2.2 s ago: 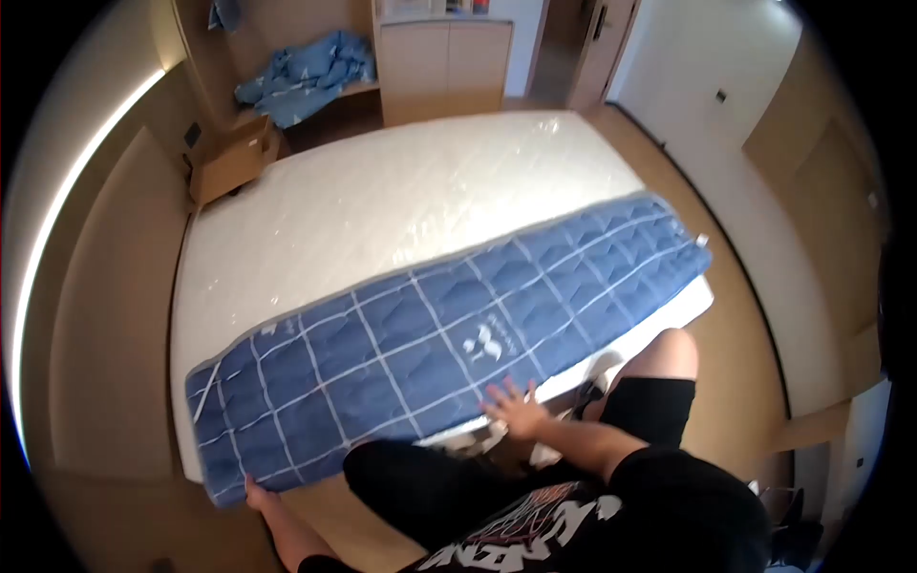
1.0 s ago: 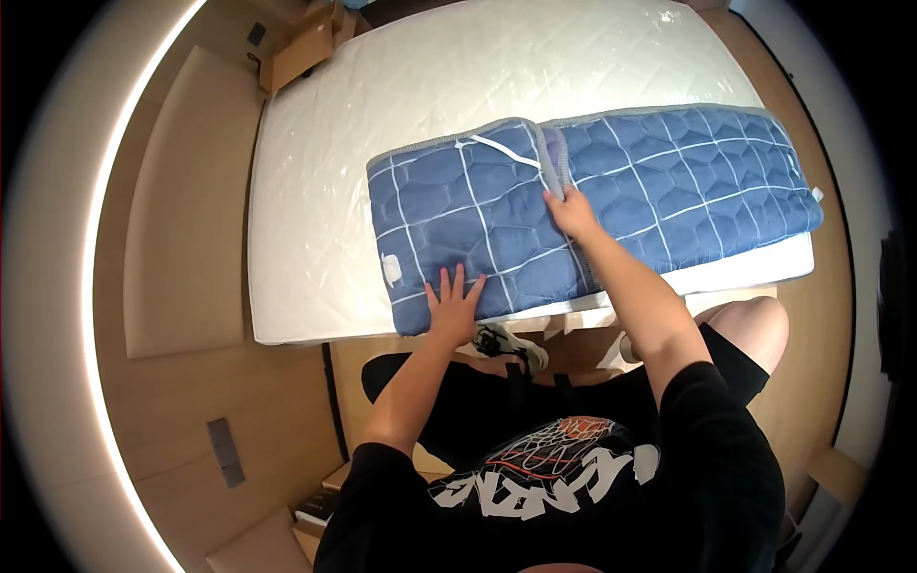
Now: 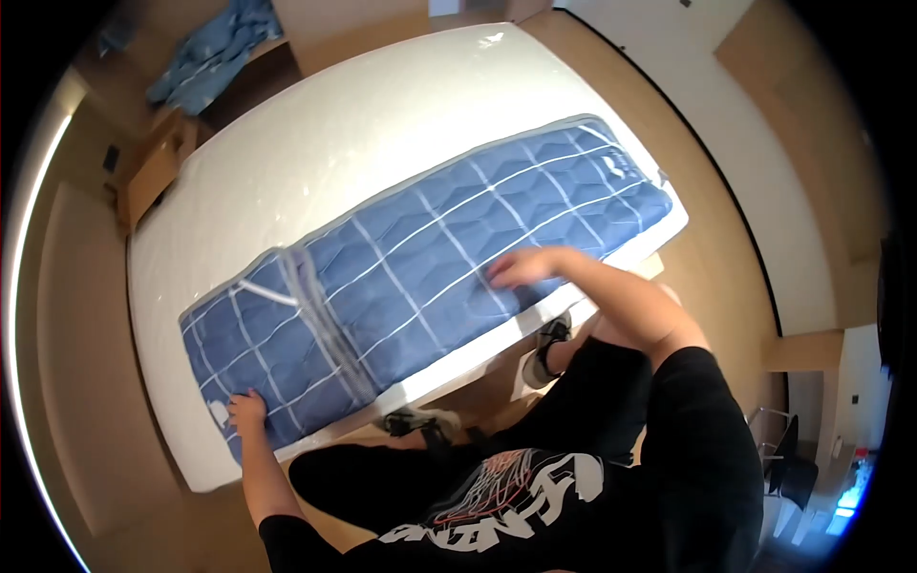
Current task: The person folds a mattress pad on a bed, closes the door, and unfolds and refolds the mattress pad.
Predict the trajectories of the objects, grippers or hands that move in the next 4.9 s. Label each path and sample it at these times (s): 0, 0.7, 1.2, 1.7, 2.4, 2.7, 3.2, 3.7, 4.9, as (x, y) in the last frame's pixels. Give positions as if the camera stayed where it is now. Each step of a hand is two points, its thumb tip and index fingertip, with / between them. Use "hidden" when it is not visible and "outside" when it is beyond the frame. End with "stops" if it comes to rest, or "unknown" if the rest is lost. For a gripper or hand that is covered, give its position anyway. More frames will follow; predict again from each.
blue checked quilted mattress pad: (423, 279) (464, 252) (388, 293) (354, 321) (357, 305) (366, 318) (450, 234) (470, 217) (472, 215)
left hand: (249, 388)/(232, 401) (396, 375)/(360, 353) (353, 359)/(364, 352) (386, 362)/(376, 358) (249, 443)/(253, 442) (229, 389)/(202, 402) (519, 292)/(532, 266) (511, 304)/(514, 261) (711, 229)/(703, 229)
right hand: (493, 284)/(489, 279) (637, 210)/(634, 213) (496, 278)/(468, 247) (468, 353)/(442, 331) (551, 348)/(555, 325) (558, 358)/(562, 334) (577, 361)/(578, 340) (561, 250)/(563, 249) (812, 235)/(805, 238)

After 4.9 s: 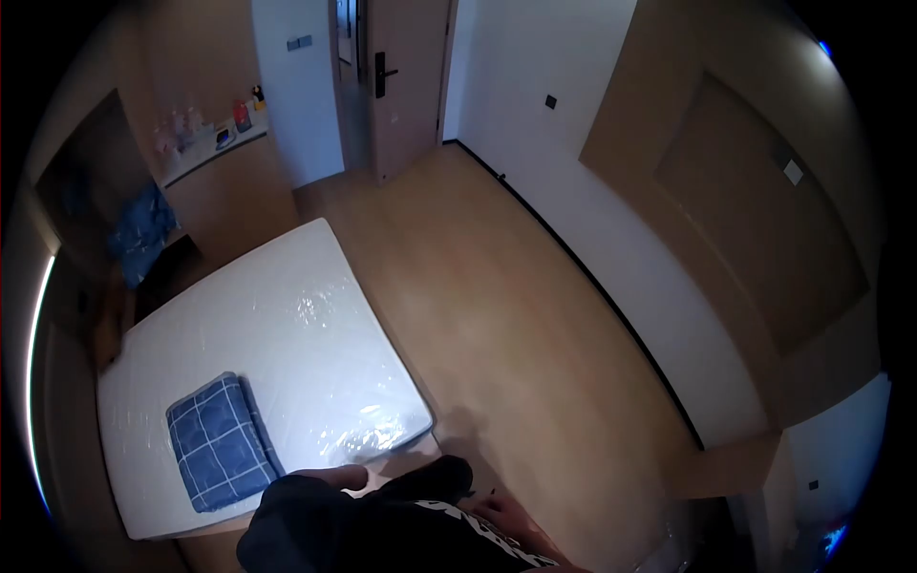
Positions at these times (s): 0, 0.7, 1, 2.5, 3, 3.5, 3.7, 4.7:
wooden door with black handle: (408, 79) (408, 79) (408, 79) (402, 40) (413, 41) (411, 38) (410, 39) (394, 32)
left hand: (379, 473)/(384, 468) (520, 268)/(517, 272) (401, 334)/(396, 339) (315, 153)/(314, 157) (301, 149)/(300, 152) (306, 143)/(305, 148) (303, 137)/(302, 142) (311, 139)/(310, 144)
right hand: (476, 510)/(472, 508) (597, 341)/(599, 346) (602, 211)/(605, 212) (381, 90)/(377, 92) (384, 94)/(382, 95) (384, 91)/(383, 89) (401, 75)/(396, 79) (381, 76)/(380, 77)

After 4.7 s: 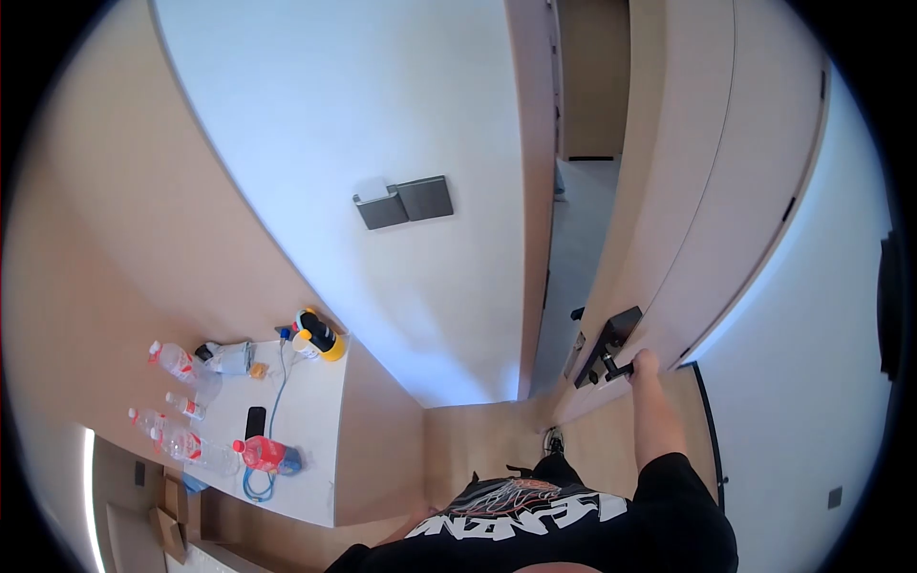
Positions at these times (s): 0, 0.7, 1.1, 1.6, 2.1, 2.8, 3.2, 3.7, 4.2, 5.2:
wooden door with black handle: (695, 208) (631, 199) (633, 216) stops
left hand: (443, 510)/(441, 512) (478, 477)/(479, 476) (465, 498)/(463, 501) outside outside unknown
right hand: (640, 351)/(636, 353) (594, 291)/(590, 295) (605, 291)/(595, 300) (506, 474)/(507, 473) outside outside unknown

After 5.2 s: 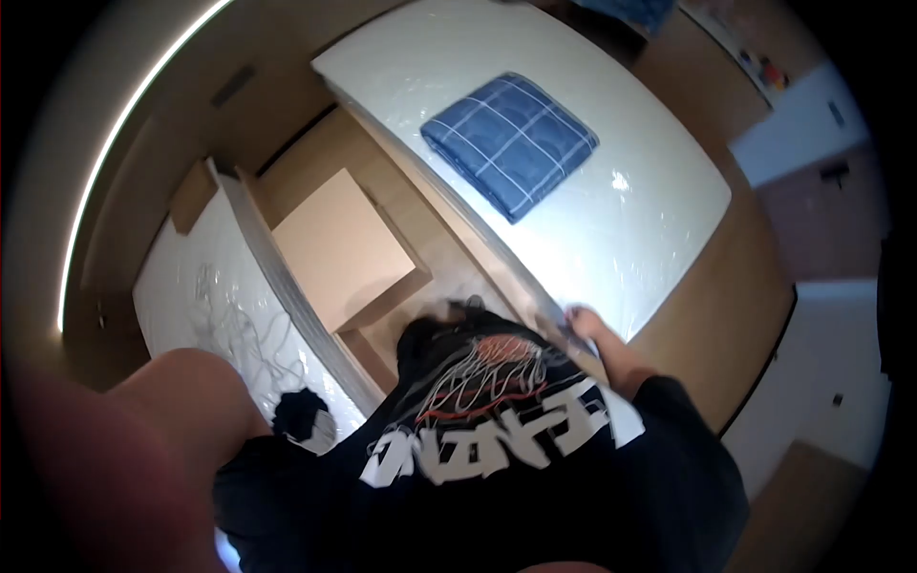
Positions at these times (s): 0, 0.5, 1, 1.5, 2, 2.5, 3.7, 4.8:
blue checked quilted mattress pad: (510, 143) (510, 143) (510, 143) (513, 127) (456, 105) (304, 92) (488, 90) (421, 92)
right hand: (565, 315)/(567, 321) (553, 339)/(552, 342) (502, 223)/(509, 225) (516, 208)/(524, 228) (443, 147)/(443, 152) (232, 165)/(235, 154) (525, 181)/(545, 200) (436, 154)/(444, 137)

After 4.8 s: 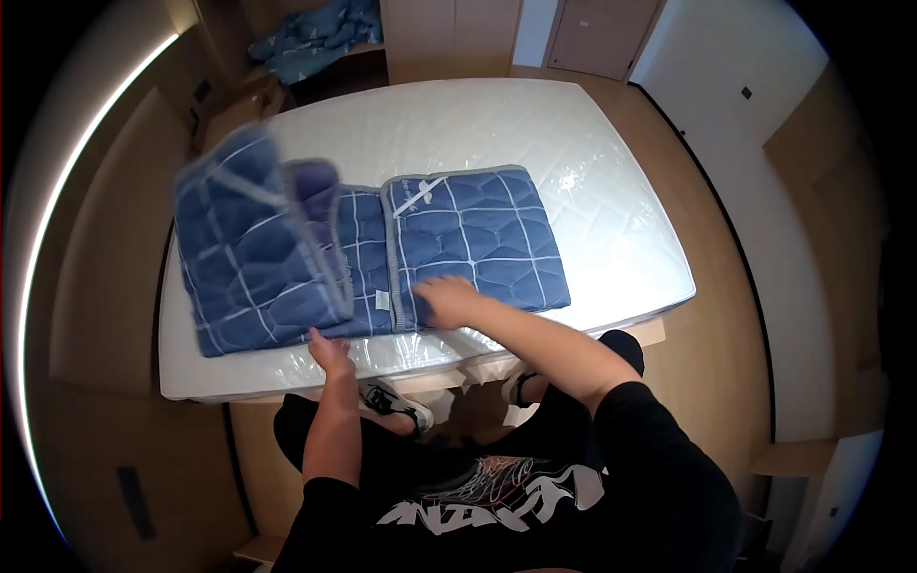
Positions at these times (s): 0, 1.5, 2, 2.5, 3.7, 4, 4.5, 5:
blue checked quilted mattress pad: (380, 251) (374, 257) (345, 304) (396, 261) (342, 41) (388, 6) (512, 260) (532, 155)
left hand: (315, 324)/(319, 329) (218, 335)/(224, 318) (240, 395)/(224, 387) (329, 327)/(308, 308) unknown
right hand: (432, 321)/(417, 292) (606, 301)/(605, 302) (529, 368)/(531, 351) (562, 367)/(565, 355) unknown

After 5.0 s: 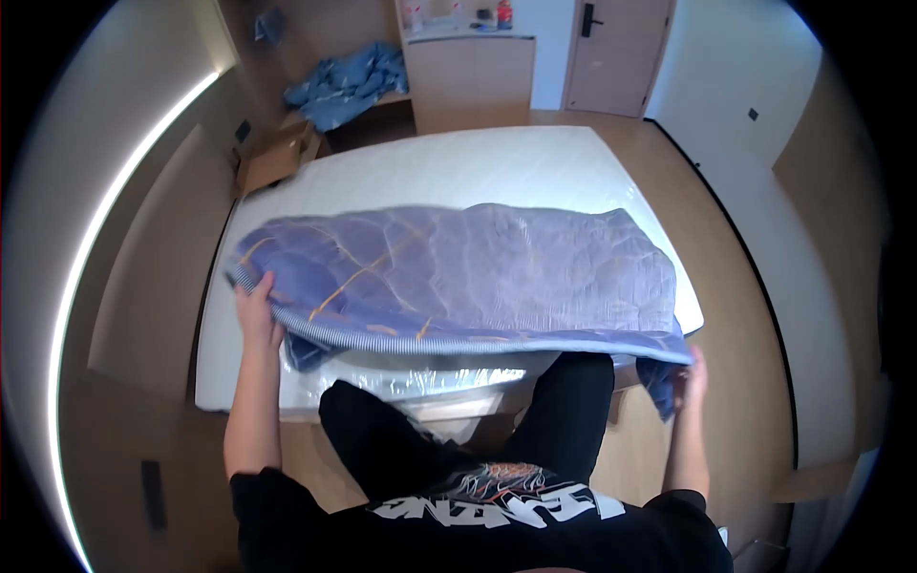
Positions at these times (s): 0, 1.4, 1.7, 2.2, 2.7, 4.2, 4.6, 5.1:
blue checked quilted mattress pad: (466, 279) outside (396, 251) (436, 291) (470, 234) (495, 157) (558, 247) (607, 199)
right hand: (690, 356)/(688, 346) (843, 131)/(830, 118) (782, 270)/(776, 253) (685, 352)/(672, 355) (502, 329)/(510, 311) (765, 196)/(738, 149) (818, 330)/(837, 295) (774, 214)/(769, 187)

